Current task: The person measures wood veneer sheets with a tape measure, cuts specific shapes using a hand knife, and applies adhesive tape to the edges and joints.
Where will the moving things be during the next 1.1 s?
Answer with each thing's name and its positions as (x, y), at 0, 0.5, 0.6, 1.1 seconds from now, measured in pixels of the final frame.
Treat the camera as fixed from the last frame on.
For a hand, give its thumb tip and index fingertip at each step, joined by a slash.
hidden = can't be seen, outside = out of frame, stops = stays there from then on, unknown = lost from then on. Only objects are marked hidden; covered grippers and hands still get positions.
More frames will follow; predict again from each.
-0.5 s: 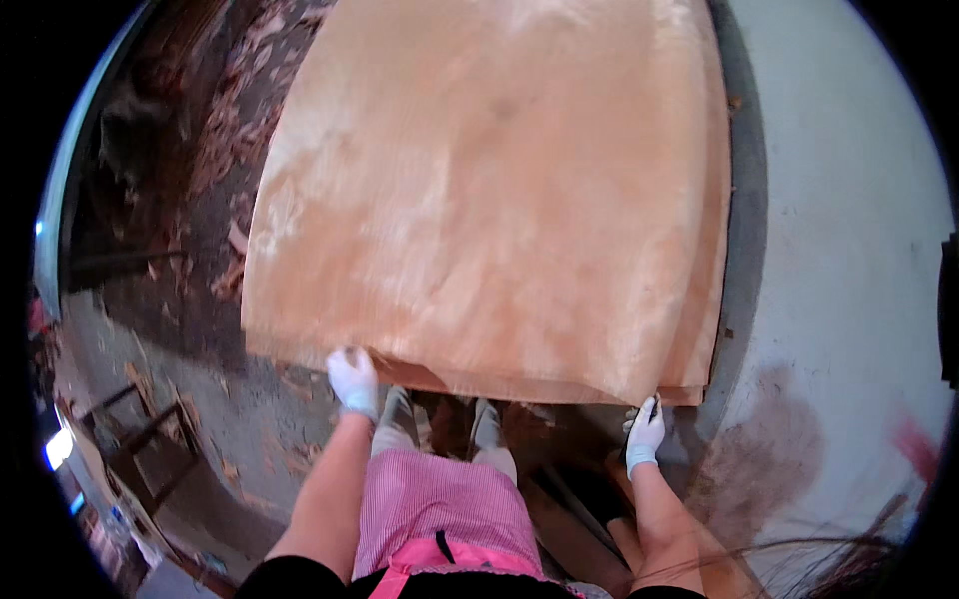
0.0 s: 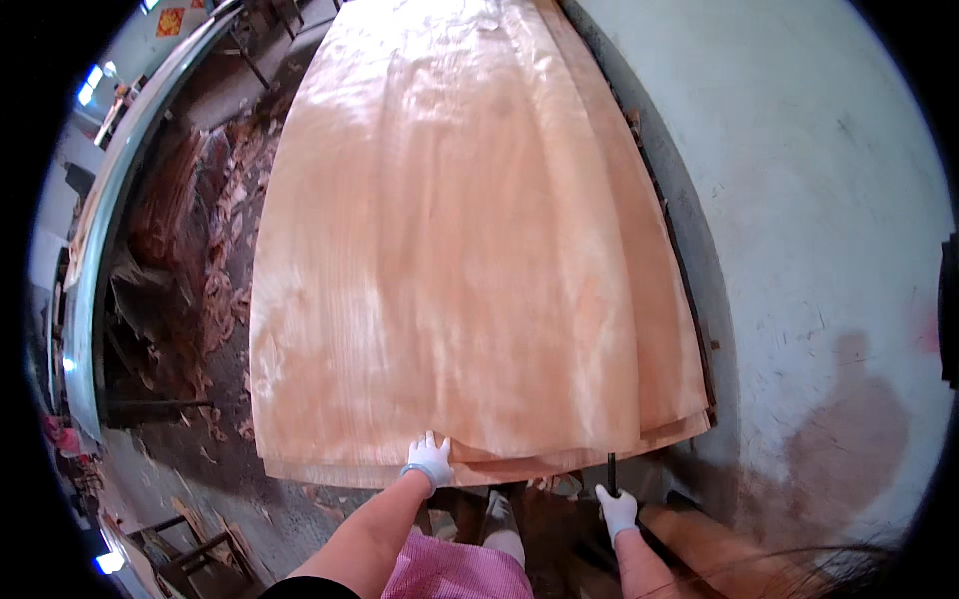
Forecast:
large pale wood veneer sheet: (447, 187) (473, 189) (486, 189) (429, 159)
long thin black and green rod: (611, 470) (679, 281) (691, 257) (573, 156)
left hand: (451, 468)/(445, 436) (443, 467)/(435, 435) (447, 465)/(439, 434) (423, 474)/(412, 461)
right hand: (601, 487)/(604, 496) (699, 489)/(699, 499) (709, 477)/(709, 487) (589, 473)/(593, 483)

